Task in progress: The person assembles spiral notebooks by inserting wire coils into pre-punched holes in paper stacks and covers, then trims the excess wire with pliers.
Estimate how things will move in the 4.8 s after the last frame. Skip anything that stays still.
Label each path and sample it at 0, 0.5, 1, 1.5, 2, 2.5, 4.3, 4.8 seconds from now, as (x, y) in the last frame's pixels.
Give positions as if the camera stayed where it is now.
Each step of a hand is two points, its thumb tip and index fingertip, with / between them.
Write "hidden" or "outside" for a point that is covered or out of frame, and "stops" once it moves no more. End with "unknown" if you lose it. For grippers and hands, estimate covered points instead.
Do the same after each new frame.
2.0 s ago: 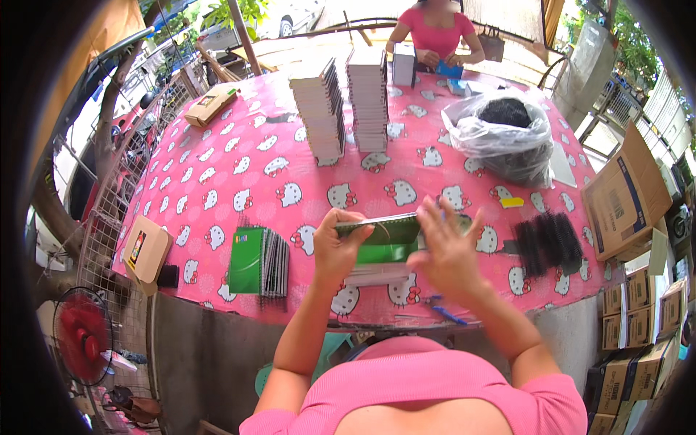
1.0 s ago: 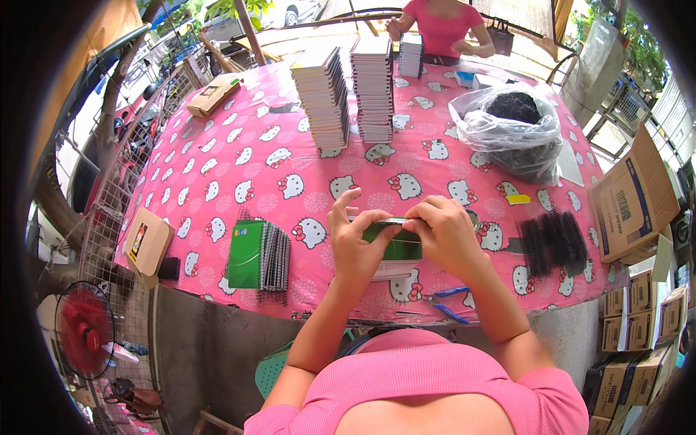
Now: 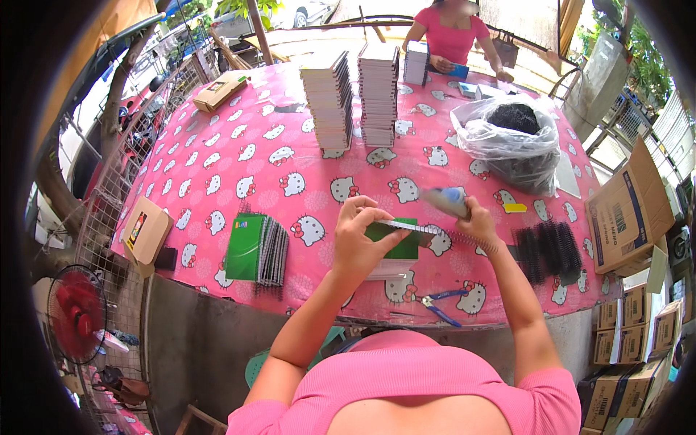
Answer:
blue slide sandal: (448, 202) (424, 188) (409, 184) (441, 223) stops
blue-handled pliers: (439, 304) (439, 304) (439, 304) (430, 304) (411, 262) (399, 279) (445, 297) (445, 297)
green notebook: (400, 232) (399, 224) (390, 236) (380, 228) (376, 231) (360, 225) (245, 243) (245, 243)
green notebook: (398, 250) (398, 250) (398, 250) (398, 250) (398, 250) (398, 250) (403, 220) (396, 225)
black spiral wire coil: (451, 234) (424, 219) (404, 222) (399, 236) (397, 235) (362, 223) (262, 246) (262, 246)
black spiral wire coil: hidden hidden hidden hidden hidden hidden (521, 246) (449, 240)
left hand: (398, 233)/(385, 220) (390, 221)/(379, 204) (358, 228)/(355, 210) (391, 266)/(382, 260) (388, 259)/(377, 255) (332, 246)/(325, 251) (400, 236)/(399, 228) (401, 242)/(399, 232)
right hand: (456, 223)/(459, 202) (442, 202)/(434, 182) (433, 194)/(431, 176) (435, 308)/(441, 281) (412, 287)/(420, 259) (413, 294)/(408, 285) (511, 244)/(514, 238) (435, 241)/(434, 230)

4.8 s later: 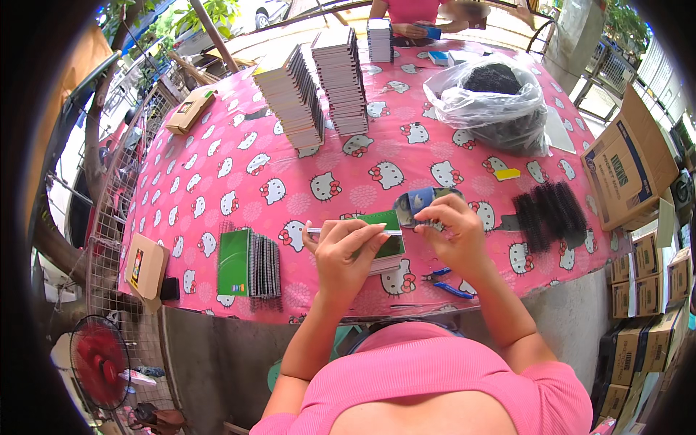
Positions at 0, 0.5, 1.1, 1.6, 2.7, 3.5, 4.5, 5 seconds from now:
blue slide sandal: (424, 204) (424, 204) (424, 204) (427, 192) (406, 183) (425, 213) stops
blue-handled pliers: (445, 282) (445, 282) (445, 282) (445, 282) (445, 282) (401, 274) (442, 273) (442, 273)
green notebook: (357, 234) (355, 233) (354, 234) (368, 236) (361, 238) (362, 231) (237, 267) (231, 264)
black spiral wire coil: (435, 225) (427, 230) (418, 232) (436, 233) (366, 224) (380, 229) (251, 264) (246, 263)
left hand: (384, 236)/(380, 226) (382, 235)/(376, 219) (379, 239)/(373, 220) (378, 236)/(366, 222) (339, 235)/(330, 217) (378, 262)/(370, 259) (255, 241)/(251, 213) (265, 250)/(264, 217)
right hand: (421, 229)/(417, 217) (405, 226)/(406, 218) (390, 233)/(398, 226) (444, 203)/(444, 186) (433, 190)/(429, 171) (401, 283)/(405, 258) (532, 284)/(543, 282) (480, 355)/(487, 366)

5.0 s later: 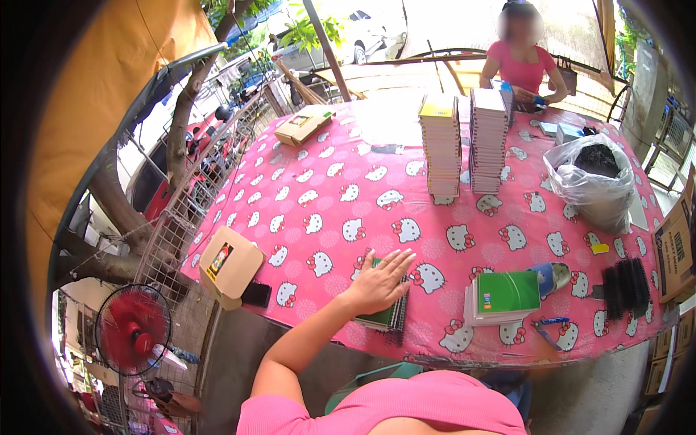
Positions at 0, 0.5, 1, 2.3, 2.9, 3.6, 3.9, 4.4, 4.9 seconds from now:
blue slide sandal: (549, 278) (549, 278) (549, 278) (549, 278) (549, 278) (543, 257) (562, 246) (548, 251) (540, 254)
green notebook: (508, 291) (508, 291) (526, 287) (536, 280) (535, 283) (532, 287) (532, 286) (519, 290) (528, 278)
black spiral wire coil: hidden hidden hidden (560, 282) (560, 286) (571, 287) (549, 287) (537, 283) (529, 259)
left hand: (406, 285)/(411, 253) (405, 288)/(404, 252) (440, 319)/(441, 282) (529, 286)/(527, 274) (529, 290)/(530, 276) (529, 289)/(523, 278) (528, 289)/(524, 274) (500, 284)/(492, 265) (504, 279)/(498, 269)
right hand: (534, 415)/(536, 426) (570, 372)/(572, 375) (540, 286)/(550, 277) (568, 284)/(566, 268) (551, 285)/(550, 277) (552, 271)/(556, 257) (556, 260)/(553, 247) (539, 255)/(532, 239) (546, 289)/(555, 260)

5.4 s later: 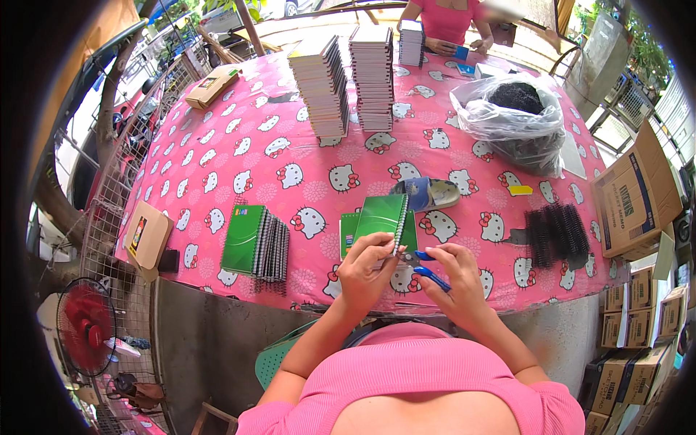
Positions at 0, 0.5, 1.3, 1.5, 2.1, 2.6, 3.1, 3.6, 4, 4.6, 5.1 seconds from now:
blue slide sandal: (427, 195) (427, 195) (427, 195) (427, 195) (427, 195) (427, 195) (427, 195) (421, 194) (498, 199) (444, 191) (392, 176)
blue-handled pliers: (424, 266) (455, 268) stops
green notebook: (382, 221) (248, 218) (239, 239) stops
green notebook: (352, 232) (352, 232) (392, 231) (380, 230) (401, 224) (398, 215) (395, 217) (389, 223) (398, 226) (390, 238) (387, 236)
black spiral wire coil: (400, 223) (225, 214) (256, 240) stops
black spiral wire coil: hidden hidden hidden hidden hidden (492, 214) (454, 220) (457, 233) (473, 235) (436, 232) (396, 209)
left hand: (398, 251)/(389, 247) (222, 235)/(223, 249) (350, 229)/(332, 204) (353, 232)/(324, 203) (396, 228)/(394, 216) (410, 222)/(400, 212) (408, 226)/(400, 214) (402, 231)/(397, 214) (409, 228)/(397, 209) (381, 223)/(362, 196) (357, 220)/(352, 203)
right hand: (424, 281)/(433, 250) (452, 276)/(461, 256) (425, 219)/(434, 212) (413, 221)/(421, 215) (497, 213)/(513, 207) (478, 219)/(480, 208) (430, 225)/(430, 216) (436, 203)/(433, 191) (450, 198)/(448, 184) (432, 201)/(421, 180) (418, 190)/(409, 166)

